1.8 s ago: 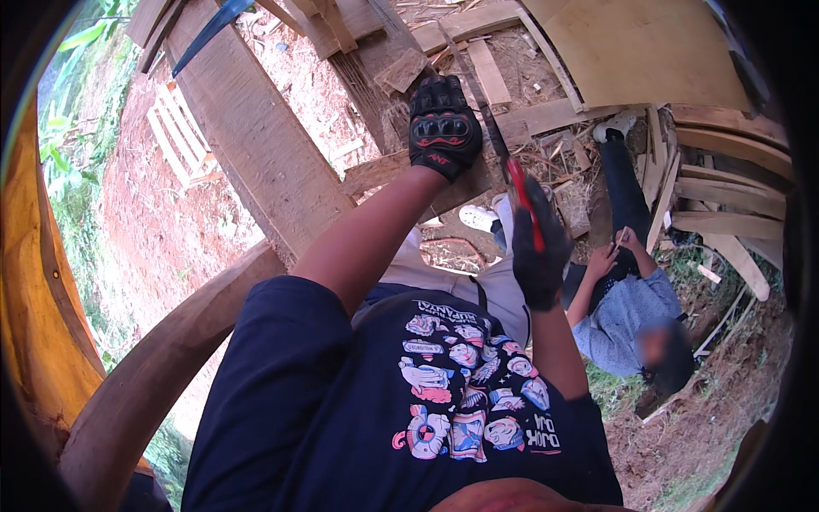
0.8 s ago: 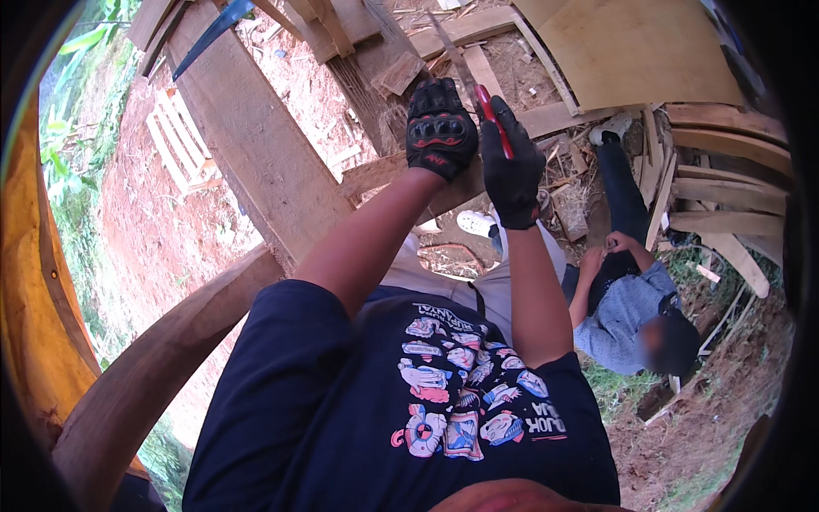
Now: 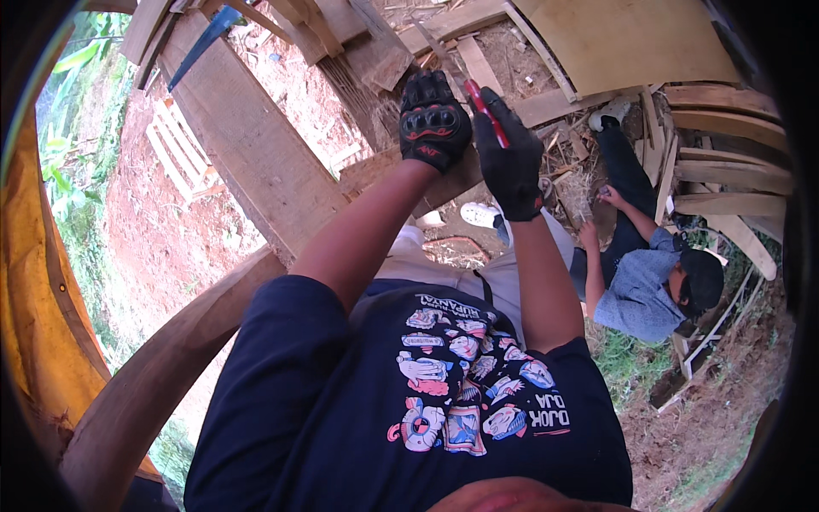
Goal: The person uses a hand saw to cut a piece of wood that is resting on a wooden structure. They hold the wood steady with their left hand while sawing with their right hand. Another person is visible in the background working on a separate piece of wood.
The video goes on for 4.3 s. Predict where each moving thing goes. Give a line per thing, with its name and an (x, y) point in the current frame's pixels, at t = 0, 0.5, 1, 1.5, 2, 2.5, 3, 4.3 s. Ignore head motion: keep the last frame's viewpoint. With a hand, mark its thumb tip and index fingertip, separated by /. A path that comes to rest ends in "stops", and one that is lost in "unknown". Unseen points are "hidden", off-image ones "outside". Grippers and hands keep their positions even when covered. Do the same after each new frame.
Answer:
red-handled hand saw: (463, 81) (593, 174) (560, 204) (555, 217) (549, 219) (520, 197) (513, 194) (502, 157)
short flat wooden slat: (425, 151) (425, 144) (438, 135) (423, 142) (422, 131) (415, 128) (415, 131) (408, 145)
left hand: (456, 103)/(438, 74) (461, 99)/(446, 83) (474, 140)/(468, 112) (457, 153)/(459, 129) (460, 137)/(453, 101) (454, 124)/(447, 109) (462, 126)/(452, 113) (466, 139)/(462, 124)
right hand: (486, 125)/(489, 100) (601, 259)/(620, 233) (556, 295)/(576, 274) (548, 302)/(570, 276) (539, 301)/(561, 282) (511, 291)/(518, 283) (519, 284)/(529, 270) (520, 220)/(532, 191)

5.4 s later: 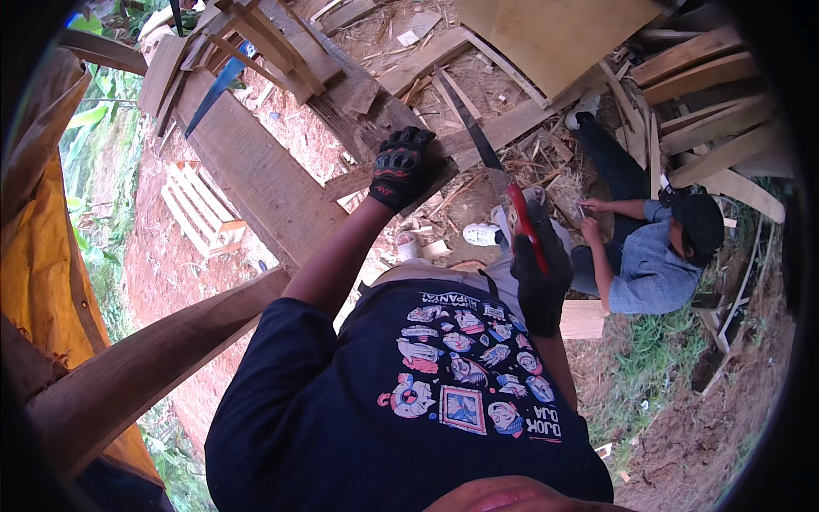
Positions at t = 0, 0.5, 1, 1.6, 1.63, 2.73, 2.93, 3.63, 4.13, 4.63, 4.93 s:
red-handled hand saw: (491, 161) (463, 106) (435, 99) (462, 154) (466, 162) (456, 133) (451, 130) (456, 141) (459, 154) (460, 151) (457, 147)
left hand: (440, 164)/(432, 138) (435, 141)/(421, 117) (438, 140)/(422, 118) (435, 140)/(422, 120) (434, 140)/(421, 122) (445, 141)/(432, 122) (448, 139)/(433, 119) (436, 144)/(421, 126) (433, 161)/(418, 147) (424, 141)/(412, 133) (421, 135)/(407, 128)
right hand: (518, 239)/(529, 209) (496, 167)/(501, 138) (477, 147)/(475, 122) (509, 233)/(509, 214) (516, 245)/(516, 225) (491, 193)/(489, 172) (484, 186)/(487, 160) (478, 185)/(479, 159) (489, 207)/(490, 179) (492, 203)/(491, 172) (493, 200)/(490, 184)

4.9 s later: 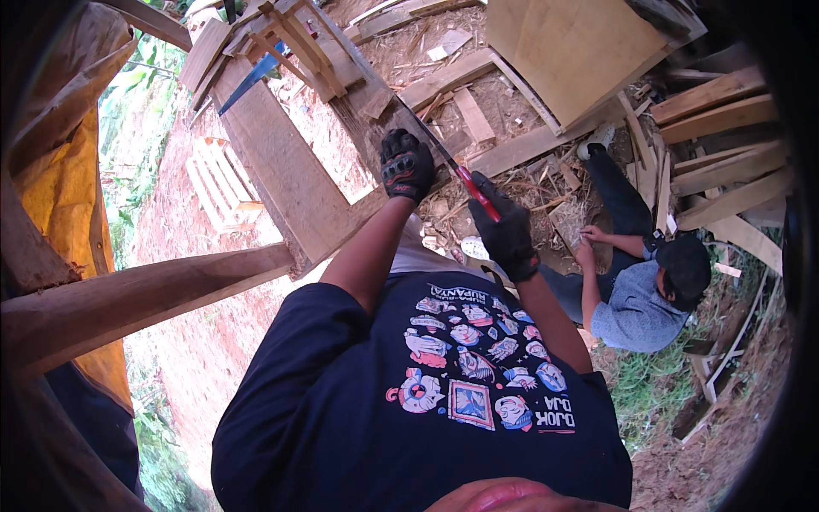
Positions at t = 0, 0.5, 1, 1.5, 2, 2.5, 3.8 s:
red-handled hand saw: (447, 156) (441, 153) (445, 159) (444, 167) (452, 163) (450, 175) (446, 194)
left hand: (424, 145)/(413, 137) (414, 140)/(391, 128) (413, 138)/(388, 125) (419, 131)/(398, 111) (433, 137)/(422, 113) (441, 156)/(441, 140) (448, 163)/(443, 150)
right hand: (473, 207)/(473, 193) (470, 214)/(468, 194) (471, 217)/(476, 187) (453, 228)/(464, 196) (458, 227)/(471, 204) (438, 237)/(463, 216) (432, 245)/(454, 223)

